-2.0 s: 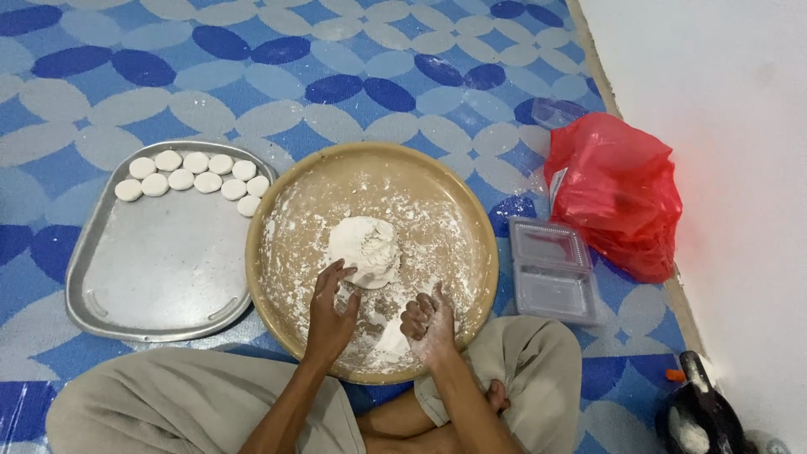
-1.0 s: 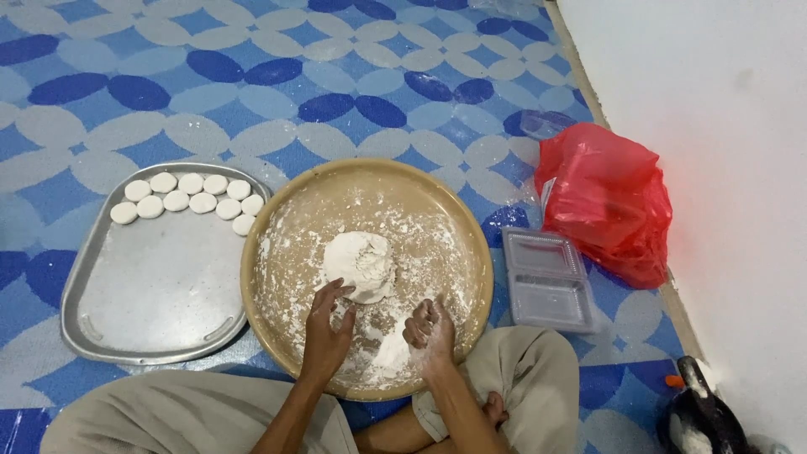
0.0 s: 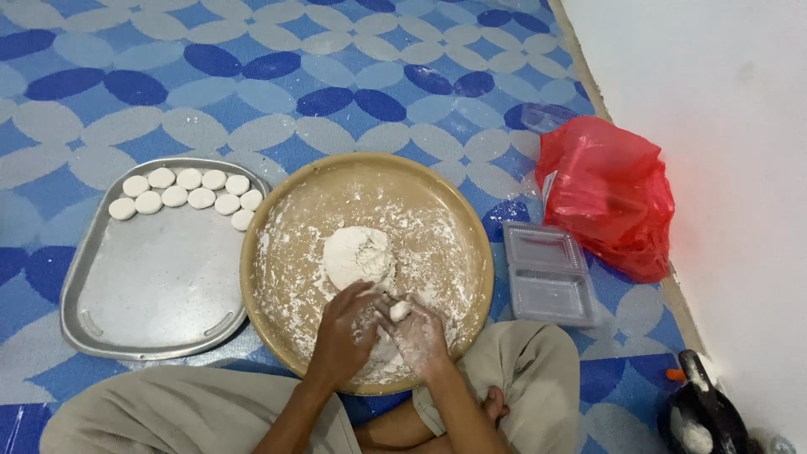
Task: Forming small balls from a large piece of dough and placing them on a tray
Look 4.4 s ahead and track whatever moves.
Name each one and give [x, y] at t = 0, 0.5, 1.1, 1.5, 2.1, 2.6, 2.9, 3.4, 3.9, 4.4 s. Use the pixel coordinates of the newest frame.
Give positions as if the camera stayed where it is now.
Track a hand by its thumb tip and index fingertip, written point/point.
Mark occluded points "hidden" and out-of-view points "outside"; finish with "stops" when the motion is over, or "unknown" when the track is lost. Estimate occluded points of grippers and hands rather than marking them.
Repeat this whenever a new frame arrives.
small white dough piece: [400, 310] [383, 321] [384, 320] [375, 323] [376, 327] [374, 326] [357, 307] [382, 306] [406, 305] hidden
left hand: [372, 325]/[378, 292] [389, 333]/[391, 305] [384, 335]/[387, 318] [382, 335]/[381, 314] [386, 339]/[387, 306] [380, 338]/[383, 315] [366, 307]/[362, 275] [310, 287]/[318, 321] [360, 309]/[365, 299] [358, 313]/[353, 301]
right hand: [409, 298]/[399, 295] [393, 312]/[378, 315] [377, 322]/[380, 315] [378, 319]/[384, 320] [386, 315]/[368, 320] [381, 317]/[375, 339] [403, 304]/[363, 314] [386, 304]/[376, 304] [406, 306]/[405, 298] [452, 291]/[443, 323]

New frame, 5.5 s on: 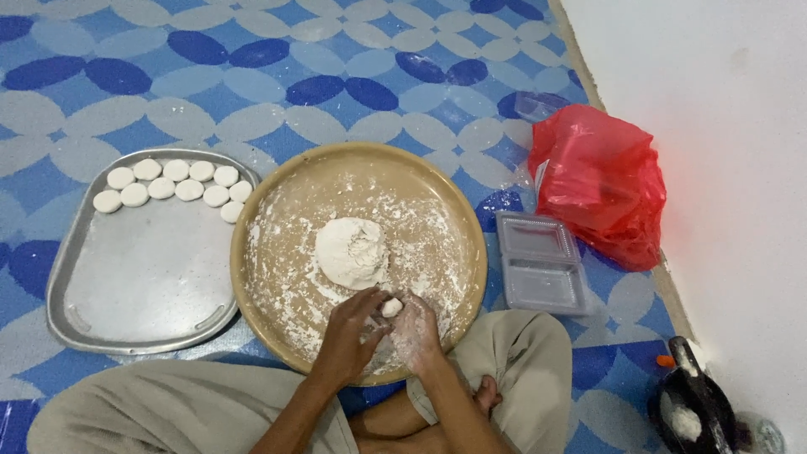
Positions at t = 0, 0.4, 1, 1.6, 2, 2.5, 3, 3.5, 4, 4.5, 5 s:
small white dough piece: [392, 306] [379, 310] [338, 292] [315, 311] [340, 309] [371, 307] [401, 305] [398, 296] [401, 301] [403, 306] [399, 294]
left hand: [382, 328]/[385, 294] [375, 321]/[380, 300] [344, 293]/[356, 291] [300, 281]/[324, 310] [318, 292]/[358, 301] [346, 296]/[339, 279] [356, 303]/[348, 293] [361, 301]/[353, 293] [363, 299]/[356, 291] [364, 299]/[361, 293] [370, 302]/[362, 291]
right hand: [408, 293]/[396, 291] [385, 308]/[377, 308] [418, 287]/[384, 292] [388, 302]/[383, 303] [359, 317]/[345, 294] [442, 280]/[427, 307] [414, 294]/[414, 291] [416, 285]/[405, 290] [438, 286]/[425, 305] [410, 293]/[409, 289] [419, 287]/[408, 283]

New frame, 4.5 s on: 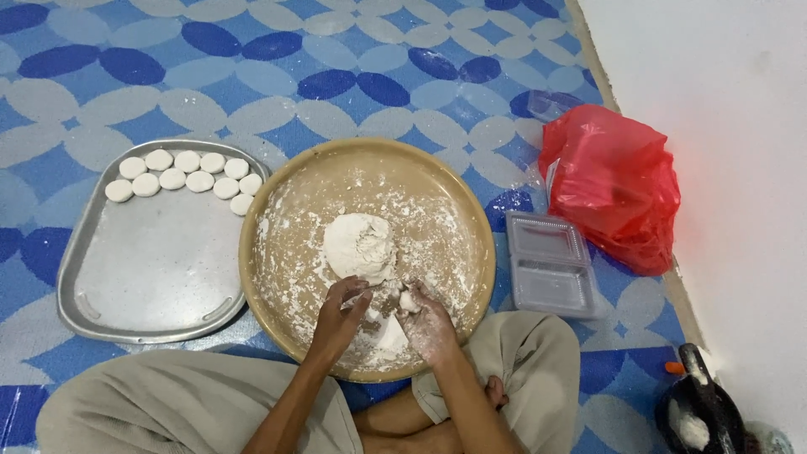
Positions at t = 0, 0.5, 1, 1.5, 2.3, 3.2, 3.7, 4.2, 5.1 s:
small white dough piece: [409, 301] [405, 290] [405, 296] [405, 302] [407, 301] hidden hidden hidden [355, 297]
right hand: [416, 288]/[414, 284] [425, 283]/[413, 279] [446, 278]/[430, 300] [415, 283]/[415, 288] [415, 279]/[413, 286] [431, 279]/[418, 299] [419, 281]/[414, 304] [440, 278]/[418, 299] [422, 283]/[379, 285]

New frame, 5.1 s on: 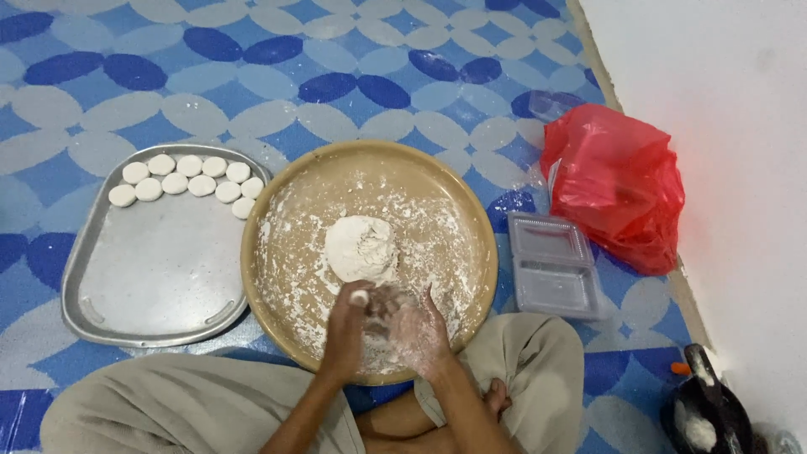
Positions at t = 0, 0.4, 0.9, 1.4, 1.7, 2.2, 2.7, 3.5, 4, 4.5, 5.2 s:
small white dough piece: [359, 298] [346, 305] [330, 314] [334, 314] [336, 314] [362, 320] [392, 327] [369, 358] [360, 372] [366, 357] [370, 318]
left hand: [366, 297]/[376, 289] [309, 281]/[326, 314] [315, 279]/[330, 310] [342, 288]/[353, 296] [325, 281]/[349, 291] [359, 302]/[396, 292] [363, 298]/[389, 280] [330, 306]/[354, 277] [335, 315]/[370, 311] [343, 312]/[358, 282] [363, 315]/[377, 296]
right hand: [426, 285]/[383, 287] [449, 282]/[407, 276] [425, 287]/[398, 285] [403, 301]/[402, 295] [387, 302]/[386, 292] [397, 293]/[384, 278] [409, 278]/[396, 255] [361, 359]/[342, 293] [335, 337]/[328, 284] [360, 366]/[340, 272] [385, 311]/[380, 286]

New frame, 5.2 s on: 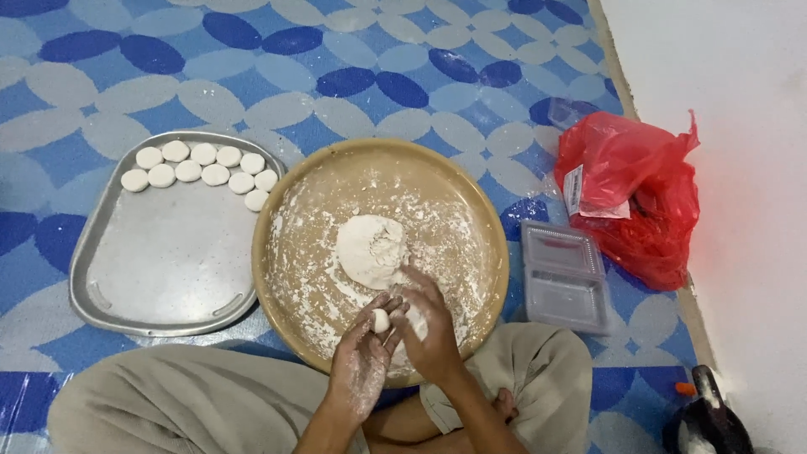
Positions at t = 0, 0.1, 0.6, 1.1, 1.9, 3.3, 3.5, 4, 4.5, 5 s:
small white dough piece: [380, 320] [383, 318] [391, 300] [397, 301] [380, 319] [386, 318] [392, 309] [381, 328] [380, 325] [387, 308]
left hand: [373, 317]/[387, 299] [376, 316]/[388, 297] [386, 303]/[390, 296] [369, 302]/[370, 293] [358, 299]/[363, 291] [355, 297]/[355, 288] [354, 297]/[354, 288] [357, 300]/[356, 288] [356, 300]/[356, 289] [390, 314]/[384, 304]
right hand: [395, 315]/[392, 290] [397, 330]/[386, 305] [394, 314]/[393, 292] [398, 308]/[405, 294] [382, 329]/[379, 322] [385, 325]/[385, 311] [390, 315]/[395, 310] [382, 331]/[381, 323] [383, 334]/[383, 321] [387, 325]/[394, 304]

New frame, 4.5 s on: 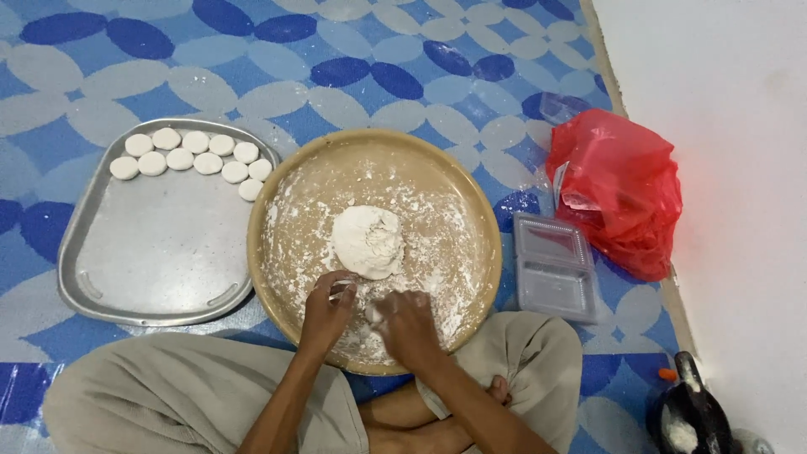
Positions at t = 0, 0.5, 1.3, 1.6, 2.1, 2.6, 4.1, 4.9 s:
small white dough piece: [375, 313] [382, 295] [381, 305] [382, 307] [383, 308] [382, 309] [383, 301] [376, 302]
left hand: [352, 287]/[351, 277] [385, 301]/[379, 292] [381, 299]/[382, 310] [384, 306]/[386, 313] [387, 299]/[388, 315] [380, 302]/[383, 306] [379, 300]/[387, 301] [370, 297]/[377, 302]
right hand: [378, 322]/[378, 308] [382, 313]/[389, 292] [375, 316]/[375, 293] [370, 323]/[375, 294] [373, 322]/[378, 294] [374, 324]/[378, 301] [376, 318]/[380, 293] [388, 304]/[377, 285]

